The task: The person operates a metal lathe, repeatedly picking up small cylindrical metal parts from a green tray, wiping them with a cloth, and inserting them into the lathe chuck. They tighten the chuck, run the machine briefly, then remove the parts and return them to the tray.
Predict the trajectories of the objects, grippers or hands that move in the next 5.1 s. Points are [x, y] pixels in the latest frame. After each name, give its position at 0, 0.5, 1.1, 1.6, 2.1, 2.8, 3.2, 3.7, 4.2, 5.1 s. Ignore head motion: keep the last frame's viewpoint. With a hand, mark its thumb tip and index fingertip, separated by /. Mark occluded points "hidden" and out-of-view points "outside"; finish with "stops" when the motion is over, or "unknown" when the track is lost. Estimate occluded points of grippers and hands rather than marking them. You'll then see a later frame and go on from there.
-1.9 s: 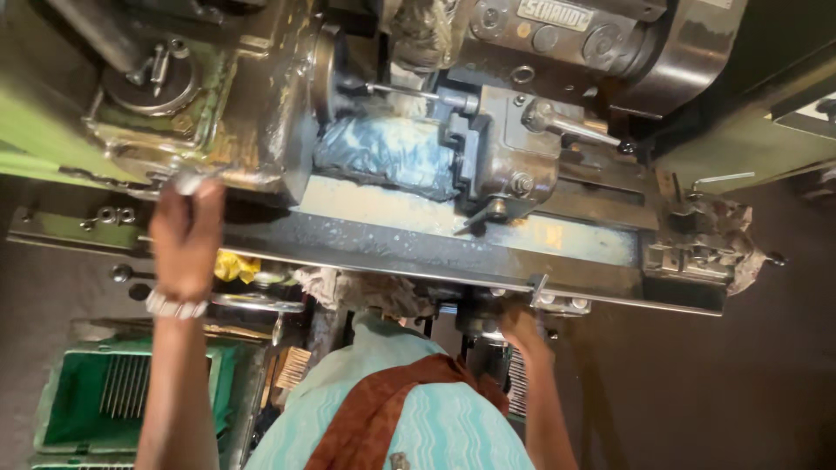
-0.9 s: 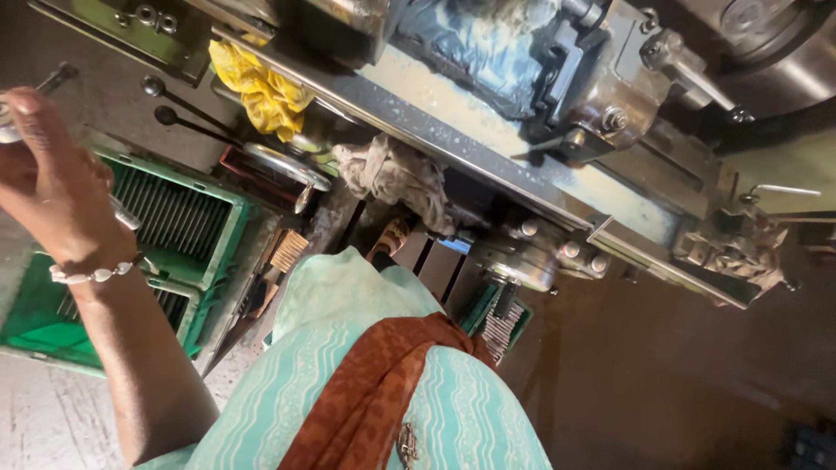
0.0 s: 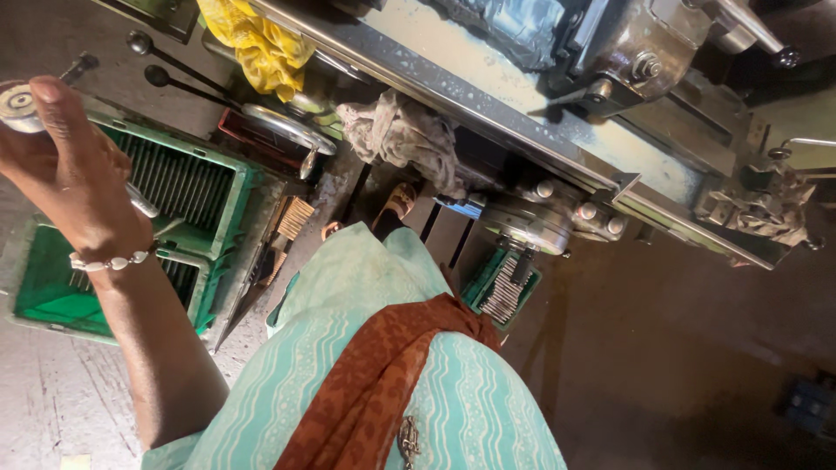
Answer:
steel shaft: [135, 196] [217, 185] [297, 175] [268, 201] [217, 212] [190, 202] hidden hidden hidden hidden
steel shaft: hidden hidden hidden hidden hidden hidden hidden hidden [136, 248] [331, 232]
round metal drive dog with clamp screw: [21, 104] [158, 141] [298, 172] [326, 218] [267, 203] [323, 170] [399, 217] [411, 231] [372, 224] [371, 192]
left hand: [53, 101]/[63, 112] [185, 128]/[177, 130] [328, 156]/[317, 174] [330, 202]/[310, 210] [268, 191]/[258, 207] [205, 207]/[191, 205] [137, 261]/[133, 257] [171, 317]/[164, 300] [153, 252]/[147, 248] [354, 167]/[378, 211]
right hand: [471, 291]/[473, 279] [491, 264]/[495, 247] [357, 155]/[346, 171] [358, 193]/[358, 208] [303, 177]/[306, 206] [317, 167]/[320, 161] [397, 217]/[402, 215] [405, 229]/[408, 226] [367, 222]/[368, 218] [393, 210]/[396, 202]

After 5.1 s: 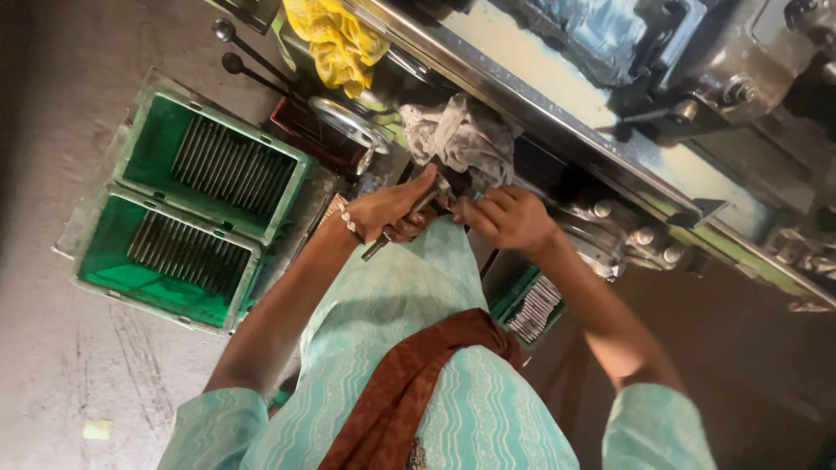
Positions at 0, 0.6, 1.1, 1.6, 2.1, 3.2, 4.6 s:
steel shaft: [397, 226] [410, 231] [442, 207] [486, 208] [536, 236] [668, 158] outside
round metal drive dog with clamp screw: [440, 192] [450, 201] [455, 184] [471, 206] [516, 230] [604, 138] outside
left hand: [429, 166]/[443, 211] [443, 171]/[445, 220] [433, 172]/[459, 187] [468, 212]/[469, 191] [505, 248]/[502, 211] [607, 134]/[575, 165] outside/[683, 9]
right hand: [459, 212]/[465, 204] [467, 222]/[470, 212] [471, 209]/[484, 204] [515, 225]/[499, 224] [535, 212]/[536, 235] [620, 188]/[641, 186] outside

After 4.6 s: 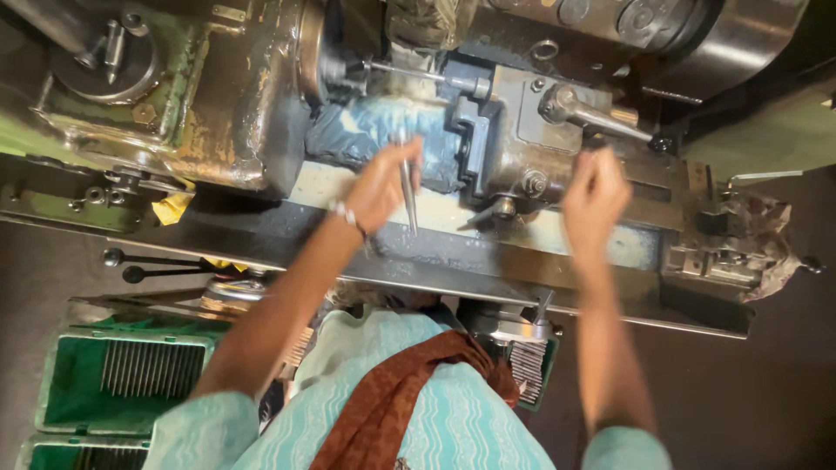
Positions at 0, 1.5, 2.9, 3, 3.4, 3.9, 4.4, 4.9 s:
steel shaft: [402, 70] [412, 110] [392, 121] [386, 123] [258, 204] [283, 306] [268, 366] [240, 372]
steel shaft: [408, 187] [417, 106] [419, 63] [419, 63] [419, 63] hidden hidden hidden
round metal drive dog with clamp screw: [401, 138] [377, 106] [358, 56] [358, 56] hidden hidden hidden hidden
round metal drive dog with clamp screw: [350, 65] [385, 90] [357, 87] [352, 85] [256, 189] [254, 332] [248, 426] [214, 395]
metal tailstock lever with black knob: [610, 123] [598, 120] [610, 102] stops
left hand: [414, 143]/[413, 155] [393, 95]/[396, 88] [366, 73]/[378, 78] [366, 72]/[377, 81] [282, 189]/[266, 186] [281, 310]/[273, 322] [252, 414]/[237, 423] [217, 386]/[215, 398]
right hand: [584, 157]/[582, 169] [629, 137]/[643, 136] [649, 302]/[654, 302] [578, 297]/[581, 297] [499, 268]/[500, 259] [319, 302]/[310, 313] [289, 375]/[294, 387] [239, 381]/[256, 395]

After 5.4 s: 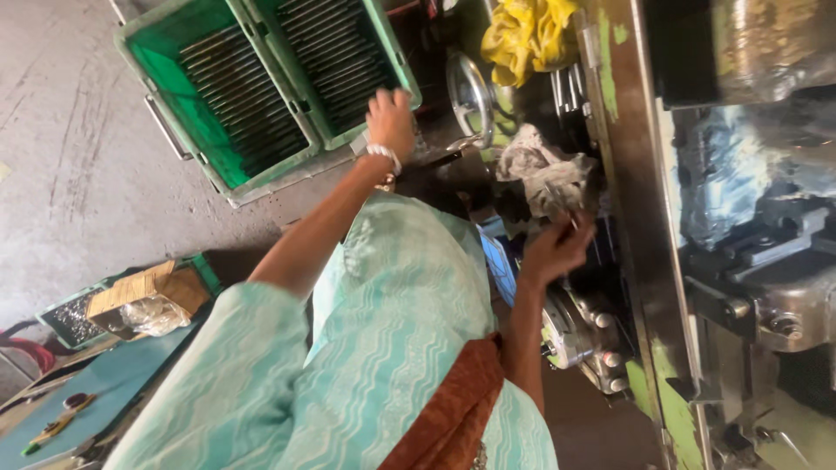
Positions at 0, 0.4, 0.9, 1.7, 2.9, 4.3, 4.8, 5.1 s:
steel shaft: [391, 105] [353, 74] [366, 89] stops
steel shaft: hidden hidden hidden [265, 134] [574, 260] [605, 270] [622, 237] [638, 233]
round metal drive dog with clamp screw: [572, 222] [559, 284] [545, 294] [527, 285] [609, 253] [656, 242] [639, 230] [657, 229]
left hand: [404, 123]/[411, 102] [344, 96]/[357, 70] [273, 159]/[283, 135] [270, 140]/[265, 138] [615, 232]/[615, 242] [661, 224]/[608, 261] [653, 261]/[635, 215] [669, 265]/[654, 229]
right hand: [567, 211]/[574, 209] [557, 278]/[562, 278] [538, 287]/[541, 286] [519, 277]/[522, 273] [626, 288]/[636, 287] [652, 284]/[678, 286] [626, 286]/[649, 295] [654, 278]/[691, 280]

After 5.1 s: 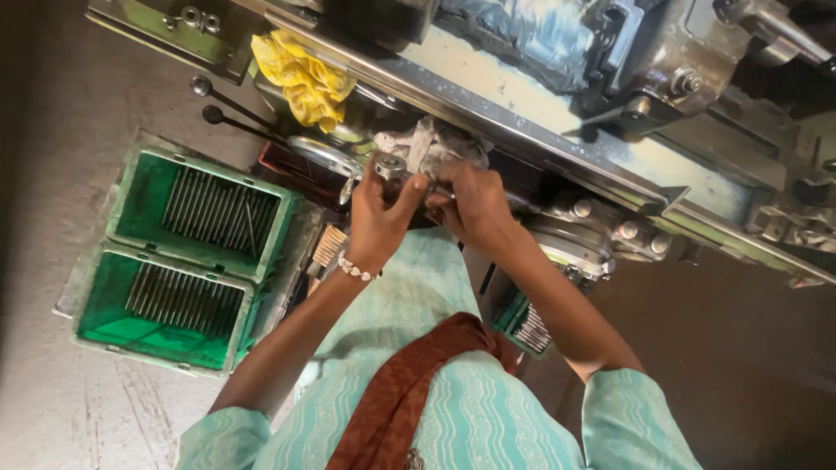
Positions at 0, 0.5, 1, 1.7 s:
steel shaft: [388, 176] [398, 185] [402, 199] [381, 229]
round metal drive dog with clamp screw: [389, 164] [403, 168] [403, 160] [372, 189]
left hand: [423, 177]/[404, 161] [434, 181]/[414, 203] [416, 179]/[401, 192] [375, 193]/[373, 221]
right hand: [427, 194]/[438, 175] [461, 186]/[469, 196] [487, 201]/[489, 182] [481, 132]/[483, 113]

